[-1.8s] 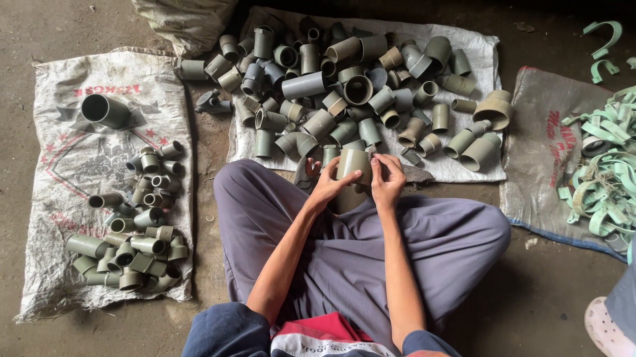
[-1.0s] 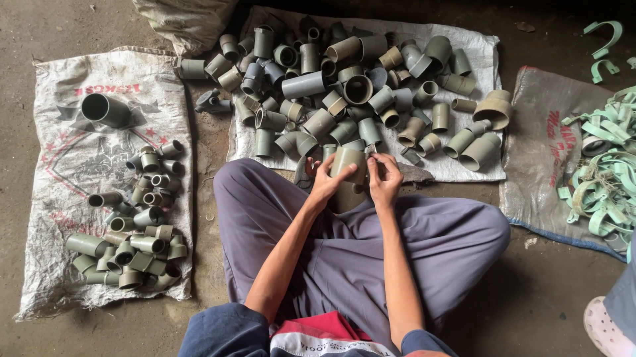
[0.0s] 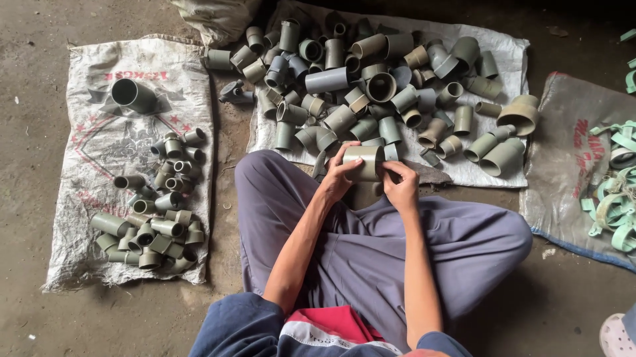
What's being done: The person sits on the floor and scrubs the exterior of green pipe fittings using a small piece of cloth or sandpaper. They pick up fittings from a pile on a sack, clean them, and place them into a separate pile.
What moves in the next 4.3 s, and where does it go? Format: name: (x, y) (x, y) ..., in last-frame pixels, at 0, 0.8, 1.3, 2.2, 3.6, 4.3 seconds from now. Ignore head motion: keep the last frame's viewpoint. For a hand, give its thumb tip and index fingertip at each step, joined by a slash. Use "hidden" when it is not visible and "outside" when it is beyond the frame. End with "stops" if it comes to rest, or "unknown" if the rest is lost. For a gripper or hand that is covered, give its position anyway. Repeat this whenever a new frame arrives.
wide olive-green pipe coupling: (363, 164) (362, 148) (357, 155) (352, 149) (373, 154) (364, 151)
gray-brown cleaning rag: (422, 178) (416, 155) (408, 155) (400, 137) (412, 171) (441, 181)
left hand: (361, 160)/(357, 140) (351, 152)/(342, 139) (349, 154)/(340, 137) (352, 151)/(328, 138) (373, 163)/(347, 136) (365, 153)/(348, 139)
right hand: (381, 168)/(377, 166) (379, 168)/(369, 158) (367, 178)/(362, 172) (360, 172)/(355, 162) (381, 176)/(377, 165) (361, 175)/(353, 165)

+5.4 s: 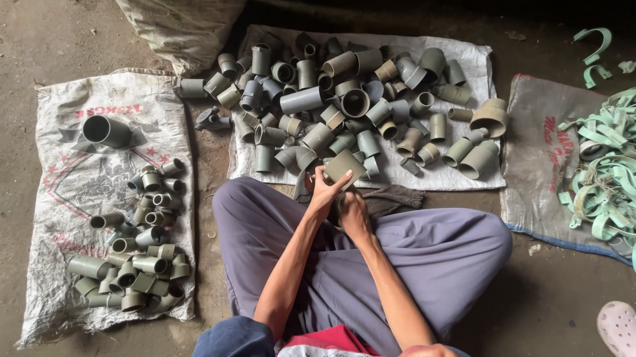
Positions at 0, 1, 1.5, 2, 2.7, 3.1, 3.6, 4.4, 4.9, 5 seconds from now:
gray-brown cleaning rag: (378, 201) (375, 202) (371, 203) (374, 201) (371, 204) (370, 202) (366, 206) (373, 202) (359, 211) (359, 211)
left hand: (351, 171)/(334, 167) (338, 169)/(331, 162) (345, 168)/(334, 160) (325, 163)/(323, 166) (332, 166)/(325, 165) (328, 168)/(322, 164) (345, 174)/(334, 151) (348, 175)/(331, 156) (338, 181)/(332, 156) (334, 180)/(331, 155)
right hand: (347, 196)/(341, 188) (343, 199)/(332, 187) (351, 200)/(347, 188) (351, 195)/(339, 178) (343, 196)/(339, 180) (336, 199)/(325, 190) (360, 194)/(357, 180) (337, 198)/(326, 188) (349, 203)/(343, 186) (350, 204)/(347, 189)

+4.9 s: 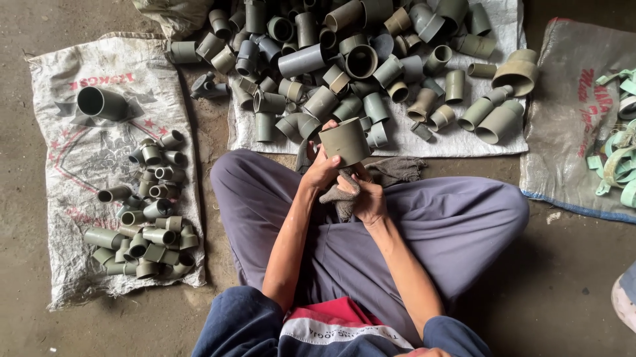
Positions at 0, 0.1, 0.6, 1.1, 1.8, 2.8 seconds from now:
gray-brown cleaning rag: (364, 183) (364, 183) (379, 172) (374, 178) (373, 178) (375, 173)
left hand: (342, 152)/(336, 124) (337, 150)/(335, 123) (330, 145)/(325, 117) (334, 141)/(325, 121) (328, 133)/(319, 121) (330, 130)/(329, 126)
right hand: (354, 175)/(347, 157) (355, 176)/(351, 160) (395, 162)/(390, 140) (361, 167)/(350, 161) (340, 170)/(332, 159) (350, 173)/(342, 159)

